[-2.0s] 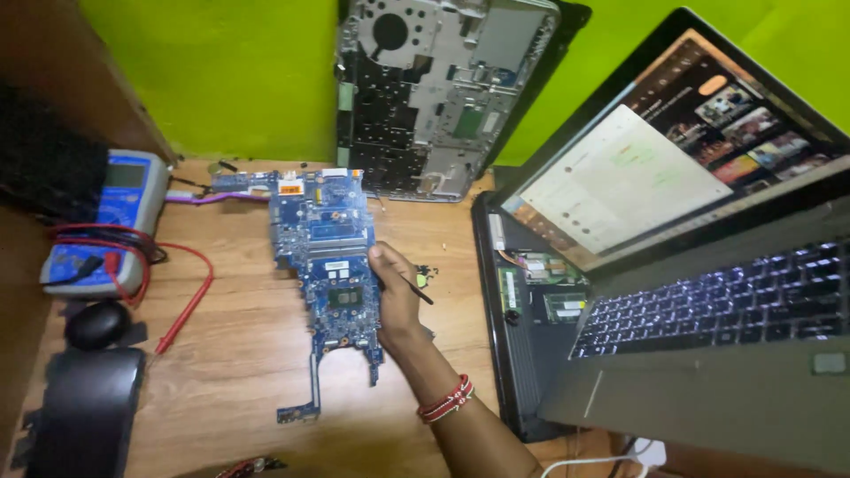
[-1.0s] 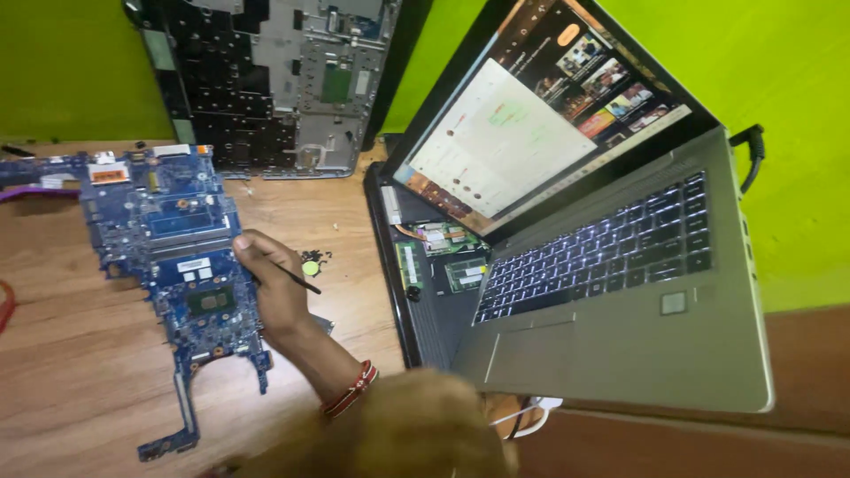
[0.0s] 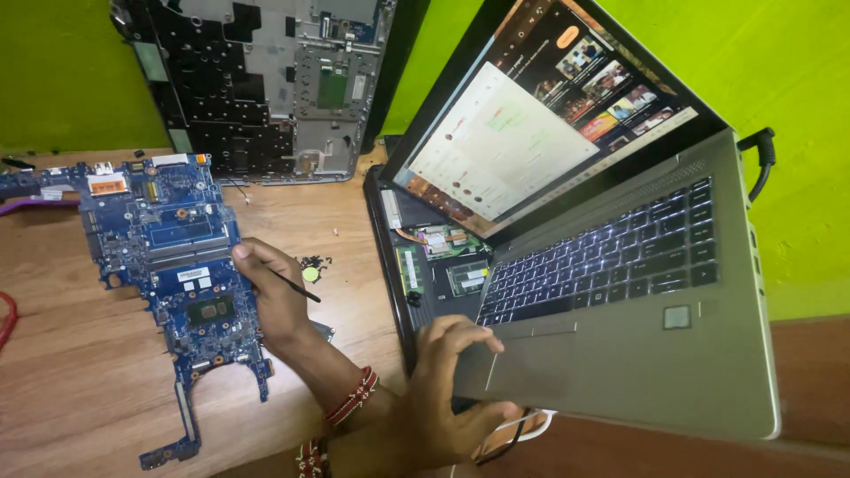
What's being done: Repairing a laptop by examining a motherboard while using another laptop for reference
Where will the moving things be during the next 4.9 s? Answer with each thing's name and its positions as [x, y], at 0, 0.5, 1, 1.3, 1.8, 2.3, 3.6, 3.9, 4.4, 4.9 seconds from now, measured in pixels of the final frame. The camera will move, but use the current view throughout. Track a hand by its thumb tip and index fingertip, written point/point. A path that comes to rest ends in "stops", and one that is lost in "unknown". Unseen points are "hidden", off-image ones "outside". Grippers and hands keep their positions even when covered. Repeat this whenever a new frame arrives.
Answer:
left hand: [509, 402]/[491, 340] [514, 403]/[498, 340] [515, 401]/[498, 340] [513, 400]/[497, 338] [484, 364]/[477, 312] [511, 265]/[493, 211] [501, 278]/[489, 275] [501, 277]/[489, 275] [496, 267]/[486, 272] [496, 275]/[484, 277]
right hand: [237, 246]/[246, 281] [236, 248]/[229, 272] [236, 248]/[232, 273] [235, 250]/[237, 276] [233, 248]/[228, 273] [236, 250]/[233, 255] [232, 251]/[228, 251] stops

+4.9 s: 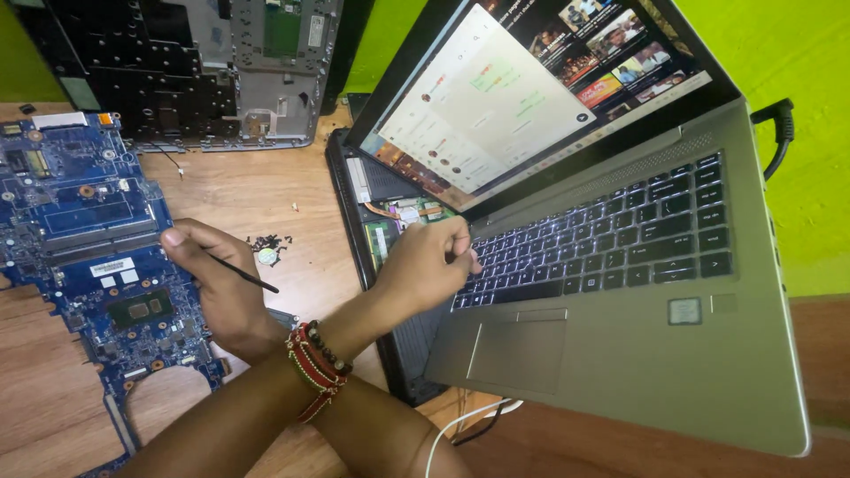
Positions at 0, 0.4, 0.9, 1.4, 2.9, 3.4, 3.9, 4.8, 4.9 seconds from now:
left hand: [473, 260]/[461, 262] [512, 278]/[480, 233] [515, 280]/[510, 252] [500, 265]/[523, 242] [481, 268]/[520, 282] [493, 284]/[534, 278] [497, 296]/[541, 229] [458, 257]/[483, 188] [456, 258]/[482, 192]
right hand: [170, 234]/[157, 237] [165, 229]/[163, 245] [167, 231]/[174, 265] [168, 231]/[168, 266] [164, 233]/[161, 268] [160, 236]/[154, 264] [159, 238]/[141, 252] [160, 234]/[151, 262] [161, 234]/[148, 258]

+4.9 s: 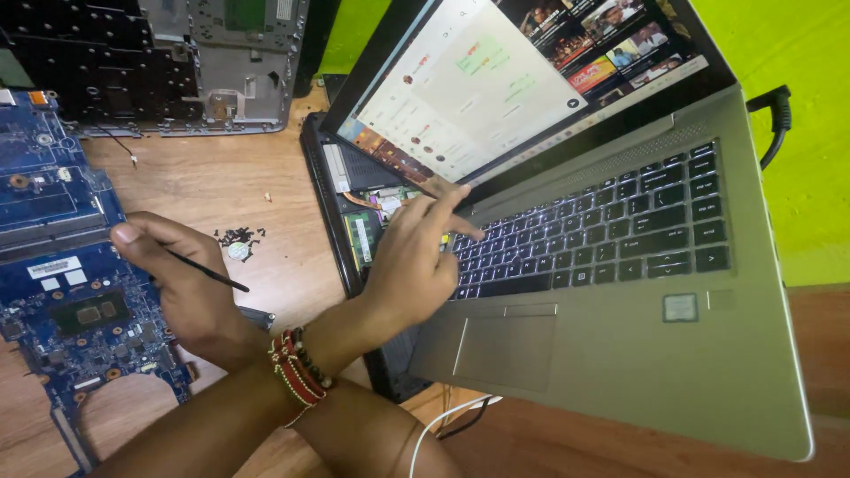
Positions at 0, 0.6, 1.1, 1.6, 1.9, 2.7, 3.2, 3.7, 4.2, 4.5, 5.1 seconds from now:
left hand: [442, 251]/[469, 183] [480, 292]/[525, 185] [489, 280]/[528, 177] [513, 272]/[494, 177] [510, 271]/[496, 183] [468, 268]/[508, 202] [439, 248]/[470, 199] [448, 250]/[477, 203] [475, 282]/[528, 192] [498, 290]/[540, 197] [507, 267]/[489, 171]
right hand: [119, 230]/[106, 258] [120, 230]/[112, 258] [123, 226]/[120, 259] [119, 227]/[97, 238] [120, 227]/[98, 247] [120, 230]/[97, 241] [120, 229]/[97, 241] [121, 227]/[97, 244] [120, 227]/[99, 241] [119, 228]/[95, 237] [119, 227]/[97, 234]

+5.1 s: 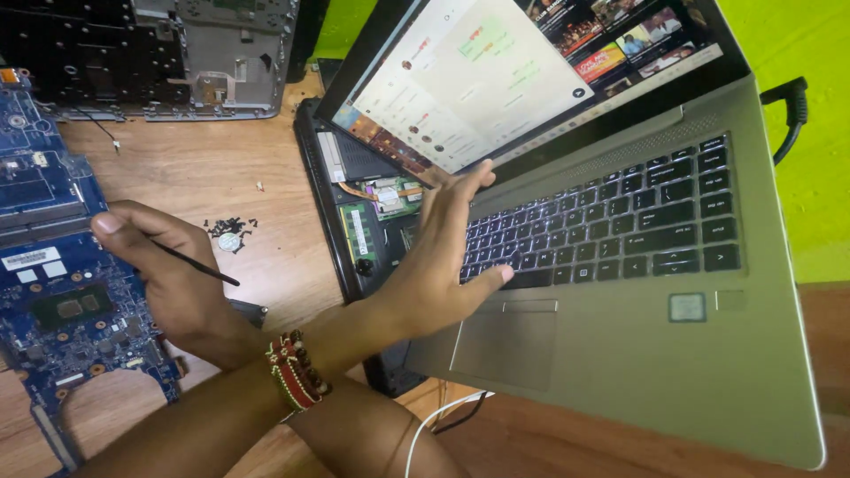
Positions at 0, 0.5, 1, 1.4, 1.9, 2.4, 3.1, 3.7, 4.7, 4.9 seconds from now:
blue laptop motherboard: [19, 240] [16, 240] [14, 242] [15, 242] [16, 243] [24, 242] [16, 254] outside outside [3, 258]
thin black brush: [197, 264] [194, 263] [192, 264] [192, 264] [191, 265] [190, 266] [179, 274] stops
left hand: [506, 266]/[489, 167] [490, 265]/[536, 230] [437, 230]/[486, 213] [437, 242]/[468, 238] [461, 244]/[484, 234] [501, 270]/[523, 213] [563, 289]/[624, 197] [560, 298]/[628, 190] [479, 276]/[542, 251] [452, 261]/[515, 234]
right hand: [98, 222]/[75, 229] [97, 222]/[74, 233] [94, 222]/[71, 238] [94, 222]/[70, 237] [94, 226]/[74, 233] [94, 227]/[79, 239] [83, 240]/[67, 239] [81, 237]/[63, 252] stops

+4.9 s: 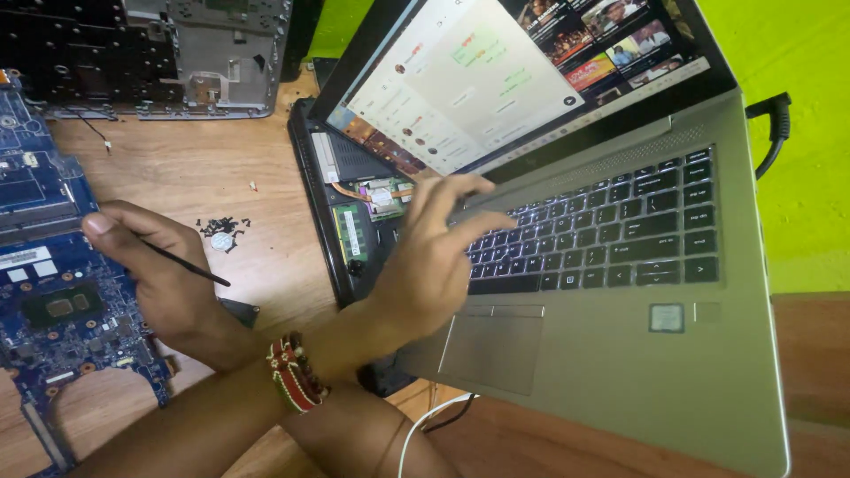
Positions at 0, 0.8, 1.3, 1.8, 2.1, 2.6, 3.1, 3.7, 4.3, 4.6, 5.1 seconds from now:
blue laptop motherboard: [16, 240] [31, 242] [30, 241] [39, 240] [34, 238] [43, 238] [46, 239] [44, 238] stops
left hand: [450, 253]/[511, 227] [438, 257]/[472, 252] [445, 260]/[494, 248] [505, 270]/[553, 215] [512, 267]/[548, 214] [508, 282]/[510, 192] [490, 265]/[507, 234] [463, 266]/[526, 228] [443, 255]/[491, 245] [440, 252]/[447, 269] [444, 249]/[452, 269]

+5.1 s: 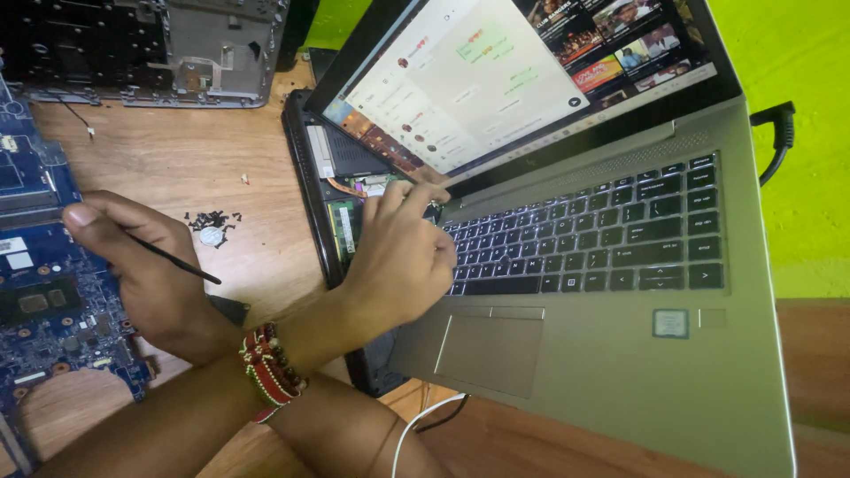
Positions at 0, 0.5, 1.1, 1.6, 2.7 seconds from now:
left hand: [440, 251]/[448, 272] [451, 263]/[474, 279] [445, 269]/[505, 252] [461, 275]/[526, 236] [465, 277]/[529, 236]
right hand: [72, 215]/[64, 234] [73, 213]/[54, 219] stops

